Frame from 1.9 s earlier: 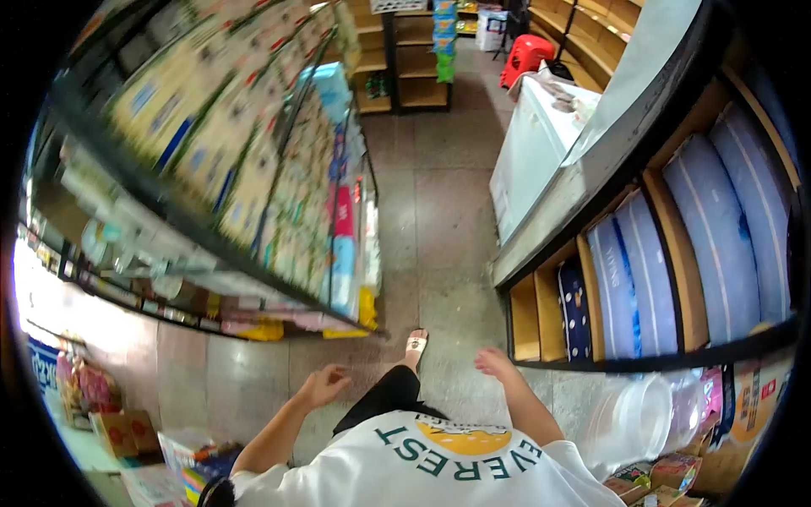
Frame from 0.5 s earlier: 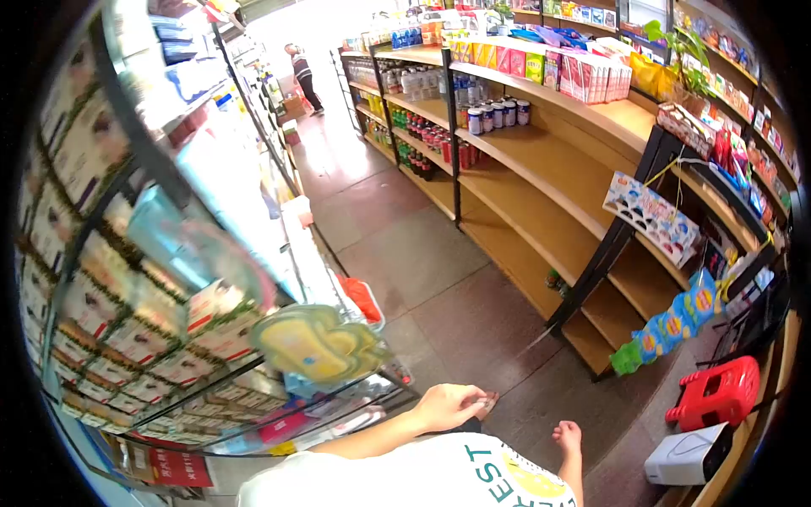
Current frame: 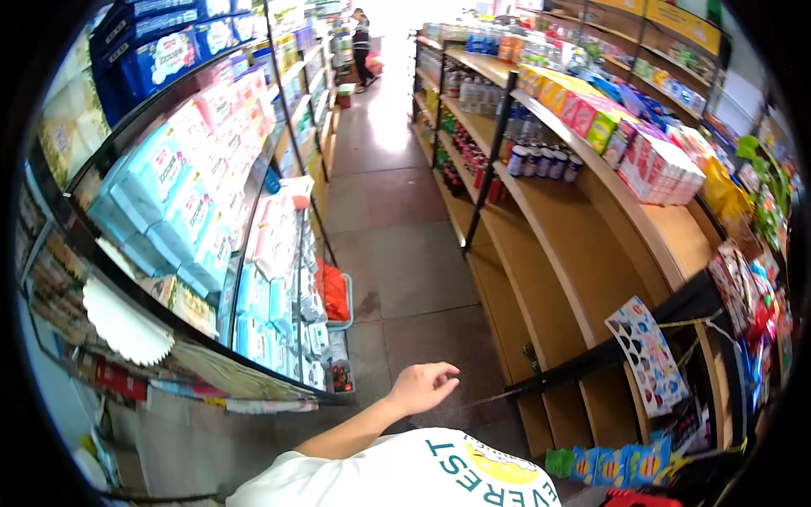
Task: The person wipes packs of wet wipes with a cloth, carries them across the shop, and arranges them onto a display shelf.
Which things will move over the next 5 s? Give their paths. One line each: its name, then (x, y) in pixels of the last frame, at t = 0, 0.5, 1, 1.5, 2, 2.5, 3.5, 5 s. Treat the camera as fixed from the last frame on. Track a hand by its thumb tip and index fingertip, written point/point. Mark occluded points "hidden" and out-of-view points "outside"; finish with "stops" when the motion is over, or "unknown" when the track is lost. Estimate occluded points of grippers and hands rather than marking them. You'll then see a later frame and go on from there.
left hand: (453, 384)/(453, 373) outside outside outside (112, 450)/(115, 451) (98, 423)/(100, 423) (88, 308)/(90, 309) (93, 149)/(93, 148)
right hand: (514, 465)/(514, 469) (455, 384)/(452, 384) (320, 494)/(319, 488) unknown

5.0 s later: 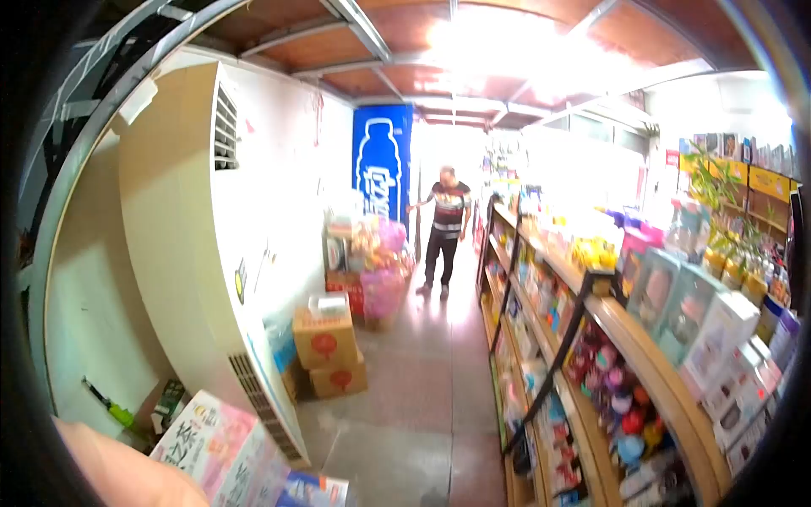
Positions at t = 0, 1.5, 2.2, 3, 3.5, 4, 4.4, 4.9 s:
left hand: outside (418, 252)/(413, 246) (417, 441)/(413, 449) (372, 384)/(368, 389) (380, 331)/(375, 336) (391, 285)/(386, 289) (408, 263)/(405, 265) (437, 247)/(437, 247)
right hand: outside (497, 390)/(500, 394) (469, 349)/(474, 353) (415, 271)/(413, 273) (411, 241)/(410, 234) (448, 230)/(449, 225) (479, 247)/(484, 249) (483, 239)/(488, 242)

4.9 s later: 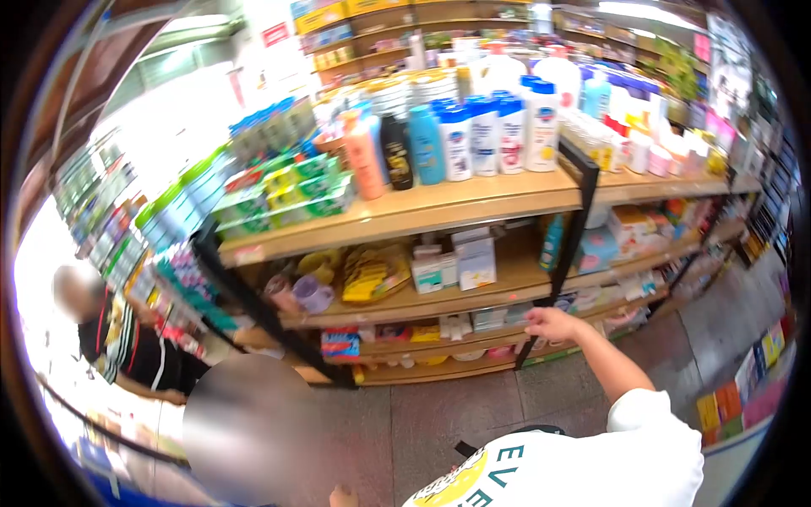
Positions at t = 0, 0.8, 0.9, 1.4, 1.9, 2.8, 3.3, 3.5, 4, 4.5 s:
left hand: (356, 487)/(345, 485) (508, 409)/(493, 387) (511, 404)/(497, 387) (426, 499)/(398, 503) outside (436, 478)/(423, 482) (529, 479)/(512, 478) (549, 488)/(534, 488) (589, 389)/(579, 389) (725, 289)/(722, 287)
right hand: (527, 331)/(526, 317) (651, 282)/(640, 266) (640, 306)/(632, 292) (579, 351)/(573, 343) (472, 423)/(466, 417) (597, 421)/(596, 415) (661, 401)/(660, 400) (673, 408)/(671, 408) (732, 326)/(731, 331) (711, 444)/(706, 447)

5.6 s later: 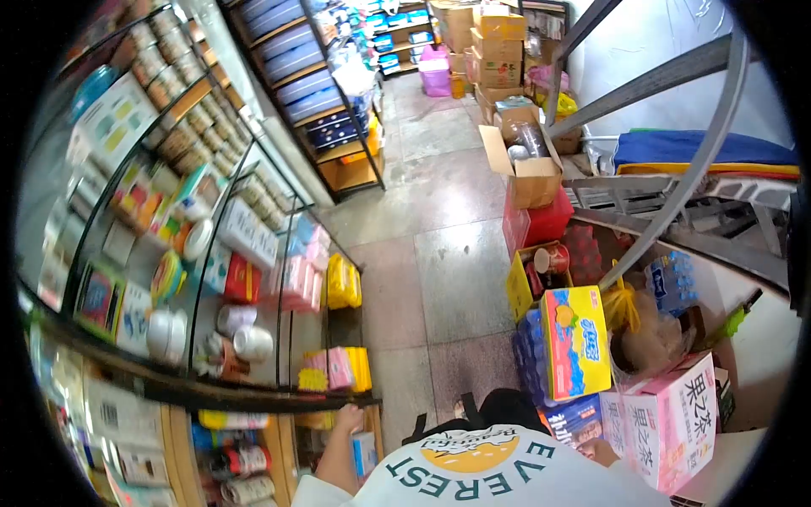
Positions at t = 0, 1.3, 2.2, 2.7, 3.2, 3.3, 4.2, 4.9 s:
left hand: (363, 411)/(355, 408) (323, 192)/(321, 197) (248, 176)/(245, 181) (200, 185)/(199, 187) (184, 194)/(182, 198) (182, 195)/(180, 200) (187, 153)/(188, 150) (243, 99)/(247, 96)
right hand: (572, 446)/(573, 447) (383, 157)/(387, 159) (239, 174)/(240, 177) (222, 177)/(223, 178) (209, 184)/(210, 185) (204, 187)/(205, 188) (218, 150)/(220, 151) (248, 95)/(252, 95)

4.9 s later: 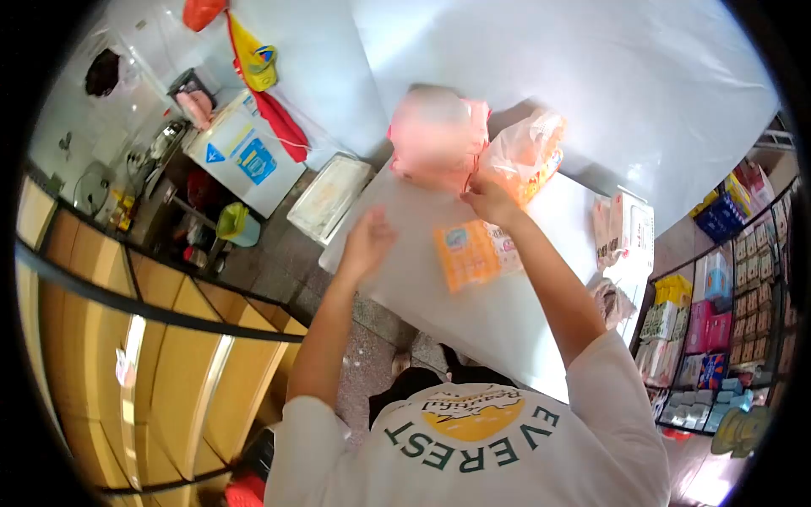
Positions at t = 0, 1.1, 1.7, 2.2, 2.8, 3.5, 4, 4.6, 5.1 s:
pink panda wet wipe packs: (437, 137) (430, 135) (480, 361) (600, 493) (709, 360) (732, 223) (723, 152) (746, 166) (755, 195)
left hand: (394, 232)/(384, 210) (392, 119)/(422, 132) unknown
right hand: (463, 191)/(464, 184) (470, 130)/(447, 135) (557, 402)/(551, 321) outside/(634, 483) (746, 353)/(728, 339) (743, 206)/(732, 203) (736, 154)/(724, 150) (757, 178)/(752, 175) (764, 206)/(759, 212)

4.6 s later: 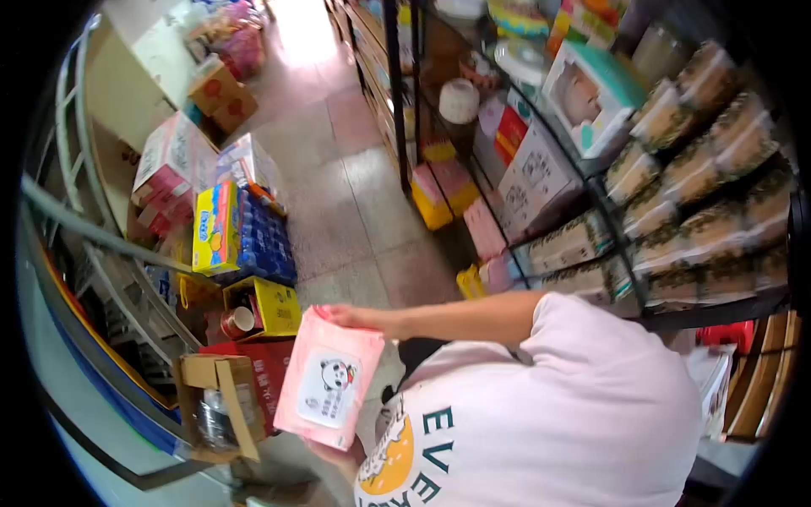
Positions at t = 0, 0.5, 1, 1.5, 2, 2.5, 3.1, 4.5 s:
pink panda wet wipe packs: (328, 379) (309, 250) (317, 235) (401, 206) (451, 172) (456, 169) (479, 168) (502, 202)
pink panda wet wipe packs: hidden hidden hidden hidden hidden hidden (439, 147) (454, 176)
left hand: (296, 435)/(296, 394) (253, 264)/(264, 250) (294, 208)/(311, 200) (380, 176)/(391, 174) (445, 144)/(450, 151) (442, 150)/(443, 153) (464, 152)/(469, 152) (445, 163)/(443, 159)
right hand: (325, 311)/(310, 325) (355, 218)/(349, 217) (375, 240)/(360, 229) (445, 222)/(425, 207) (482, 184)/(471, 173) (461, 176)/(460, 181) (489, 189)/(492, 190) (505, 210)/(517, 206)

